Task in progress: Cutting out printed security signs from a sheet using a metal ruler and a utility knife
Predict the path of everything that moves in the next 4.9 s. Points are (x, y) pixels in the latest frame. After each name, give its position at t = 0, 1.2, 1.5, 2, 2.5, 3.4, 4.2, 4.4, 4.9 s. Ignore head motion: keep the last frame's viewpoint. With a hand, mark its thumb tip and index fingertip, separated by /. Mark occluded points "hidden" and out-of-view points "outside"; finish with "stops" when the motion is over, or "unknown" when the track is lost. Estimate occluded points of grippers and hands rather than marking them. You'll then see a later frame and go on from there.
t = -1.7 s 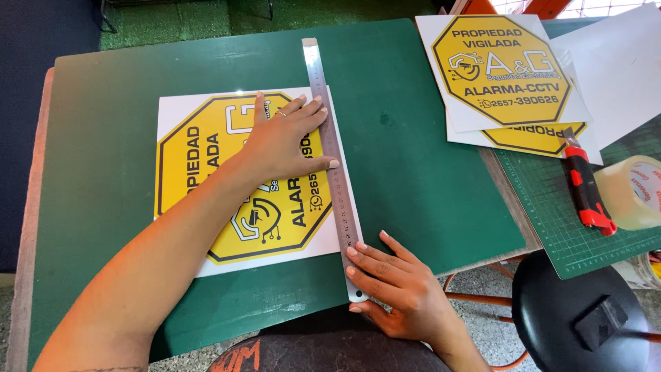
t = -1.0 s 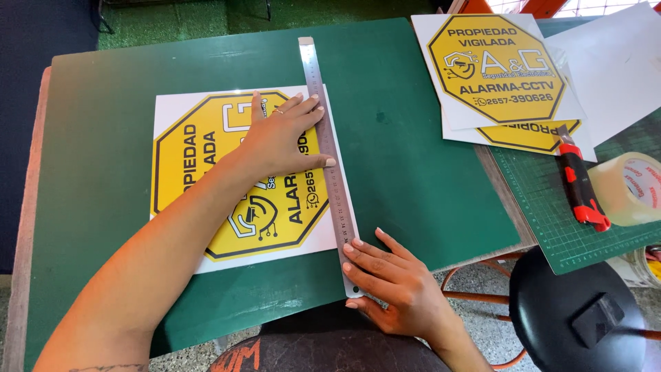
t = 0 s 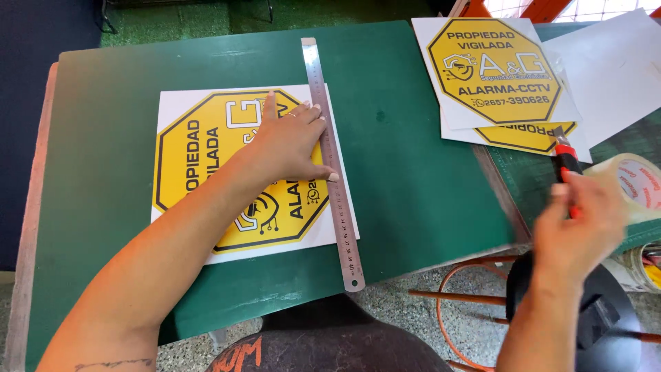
red and black utility knife: (568, 170) (378, 148) (335, 121) (324, 112) (325, 111) (323, 212) (360, 175) (327, 113) (320, 108)
left hand: (339, 179)/(325, 126) (347, 199)/(330, 115) (343, 204)/(329, 120) (343, 208)/(328, 121) stops
right hand: (556, 190)/(554, 177) (400, 152)/(408, 128) (348, 120)/(363, 98) (337, 124)/(345, 95) (342, 122)/(346, 94) (351, 232)/(353, 190) (380, 201)/(398, 152) (344, 132)/(352, 100) (337, 123)/(341, 98)

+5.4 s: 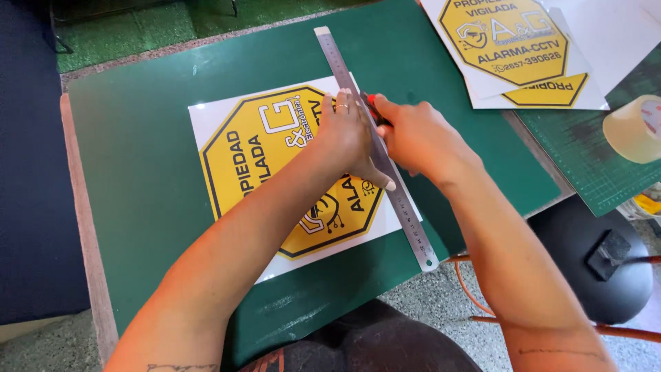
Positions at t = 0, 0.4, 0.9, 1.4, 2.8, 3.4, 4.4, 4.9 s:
red and black utility knife: (379, 114) (420, 202) (458, 279) (387, 102) (399, 161) (448, 268) (458, 272) (438, 148)
right hand: (381, 131)/(372, 108) (427, 224)/(415, 181) (470, 312)/(461, 255) (389, 118)/(387, 85) (407, 182)/(395, 150) (454, 306)/(448, 246) (467, 312)/(453, 250) (437, 179)/(443, 134)

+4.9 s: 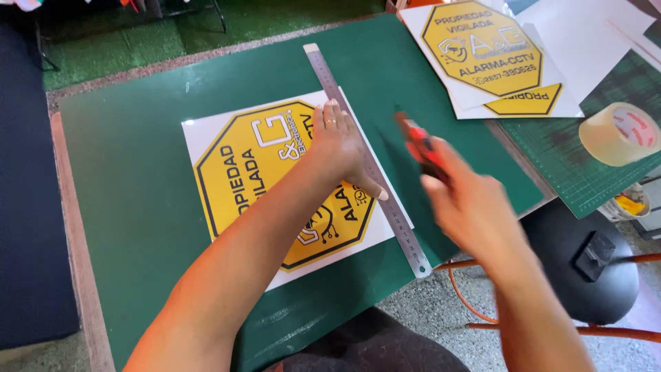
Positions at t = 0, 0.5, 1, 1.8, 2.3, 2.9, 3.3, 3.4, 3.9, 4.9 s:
red and black utility knife: (427, 155) (362, 110) (360, 109) (392, 171) (448, 276) (395, 131) (363, 111) (361, 111) (368, 120) (447, 280)
left hand: (387, 202)/(350, 113) (377, 150)/(350, 115) (381, 187)/(346, 117) (376, 183)/(351, 117) (387, 202)/(353, 121) (376, 171)/(352, 118) (376, 184)/(350, 114) (377, 192)/(350, 114) (389, 202)/(357, 130) (387, 204)/(352, 128)
right hand: (427, 185)/(431, 142) (362, 124)/(361, 97) (360, 121)/(356, 97) (402, 183)/(387, 158) (458, 313)/(442, 252) (396, 155)/(394, 114) (364, 120)/(359, 97) (362, 121)/(357, 98) (367, 129)/(358, 112) (460, 324)/(444, 259)

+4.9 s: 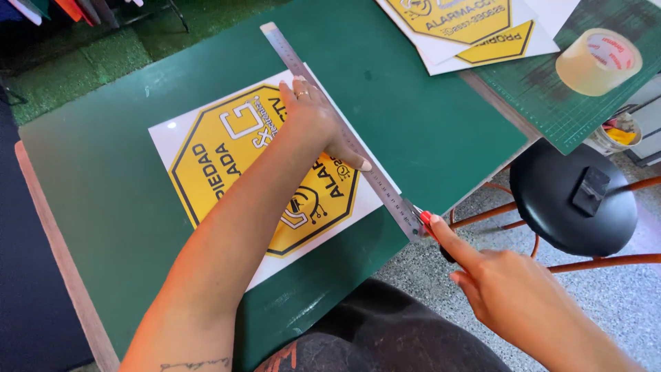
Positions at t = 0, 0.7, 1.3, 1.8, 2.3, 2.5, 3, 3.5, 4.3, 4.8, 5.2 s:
red and black utility knife: (438, 237) (332, 83) (329, 80) (335, 98) (405, 188) (432, 225) (456, 192) (329, 86) (326, 82) (328, 77) (335, 96)
left hand: (368, 173)/(322, 102) (364, 170)/(313, 98) (364, 173)/(316, 95) (353, 145)/(329, 97) (371, 171)/(323, 100) (371, 174)/(321, 104) (369, 173)/(322, 98) (353, 151)/(318, 89) (353, 155)/(319, 97) (348, 146)/(321, 95) (368, 174)/(331, 106)
right hand: (456, 276)/(432, 216) (331, 99)/(327, 68) (329, 91)/(320, 67) (338, 108)/(328, 96) (412, 211)/(392, 167) (445, 257)/(422, 202) (461, 222)/(445, 166) (333, 100)/(328, 74) (331, 92)/(324, 70) (327, 87)/(315, 75) (337, 105)/(326, 92)

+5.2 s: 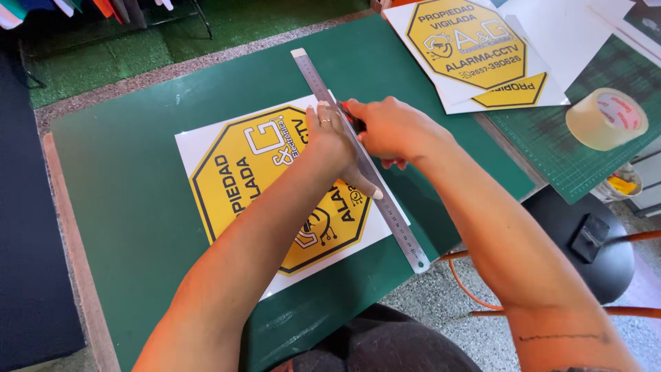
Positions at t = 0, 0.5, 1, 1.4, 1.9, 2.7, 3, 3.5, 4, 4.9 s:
yellow octagon security sign sheet: (283, 187) (283, 187) (283, 187) (283, 187) (286, 188) (317, 110) (299, 163) (301, 166) (300, 169) (323, 172)
metal ruler: (359, 161) (360, 157) (360, 155) (360, 163) (420, 162) (429, 125) stops
red and black utility knife: (357, 124) (396, 192) (444, 269) (472, 271) (510, 223) (522, 189) stops
left hand: (380, 201)/(349, 131) (379, 200)/(345, 122) (383, 201)/(344, 123) (387, 198)/(345, 114) (378, 196)/(381, 173) (420, 94)/(408, 113) (384, 189)/(385, 190) (371, 223)/(366, 223) (371, 237)/(367, 234) (312, 251)/(312, 242)
right hand: (359, 134)/(349, 119) (404, 214)/(391, 174) (458, 310)/(440, 250) (451, 293)/(460, 283) (487, 241)/(508, 234) (496, 186)/(517, 120) (431, 197)/(412, 184) (400, 224)/(388, 220) (384, 239)/(385, 236) (337, 246)/(329, 234)

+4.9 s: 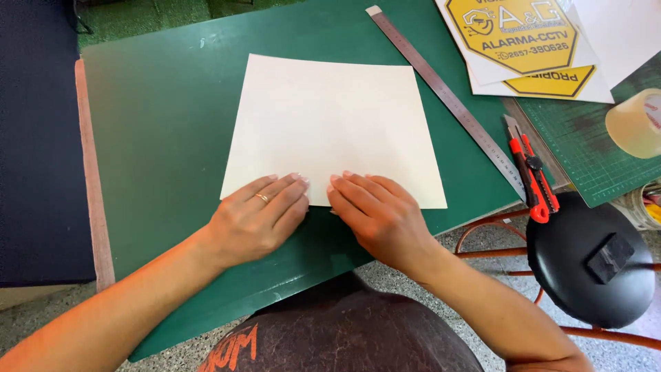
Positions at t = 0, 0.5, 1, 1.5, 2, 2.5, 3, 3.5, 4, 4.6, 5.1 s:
yellow octagon security sign sheet: (330, 129) (330, 127) (332, 125) (339, 130) (340, 136) (340, 133) (370, 39) (293, 175) (287, 169) stops
metal ruler: (449, 101) (449, 101) (449, 101) (449, 101) (449, 101) (449, 101) (449, 101) (449, 101) (449, 101) (452, 92) (436, 106)
left hand: (307, 205)/(309, 198) (300, 202)/(308, 197) (300, 200)/(309, 194) (276, 208)/(277, 206) (281, 208)/(286, 207) (273, 205)/(280, 208) (276, 189)/(198, 110) (315, 241)/(314, 167) (309, 227)/(304, 160) (313, 222)/(302, 160) (353, 170)/(345, 131)
right hand: (333, 204)/(327, 192) (332, 201)/(322, 192) (335, 200)/(326, 190) (340, 209)/(337, 194) (297, 212)/(292, 202) (304, 201)/(310, 220) (558, 44)/(518, 49) (398, 86)/(387, 87) (535, 195)/(561, 178) (518, 169)/(524, 155) (473, 222)/(468, 209)

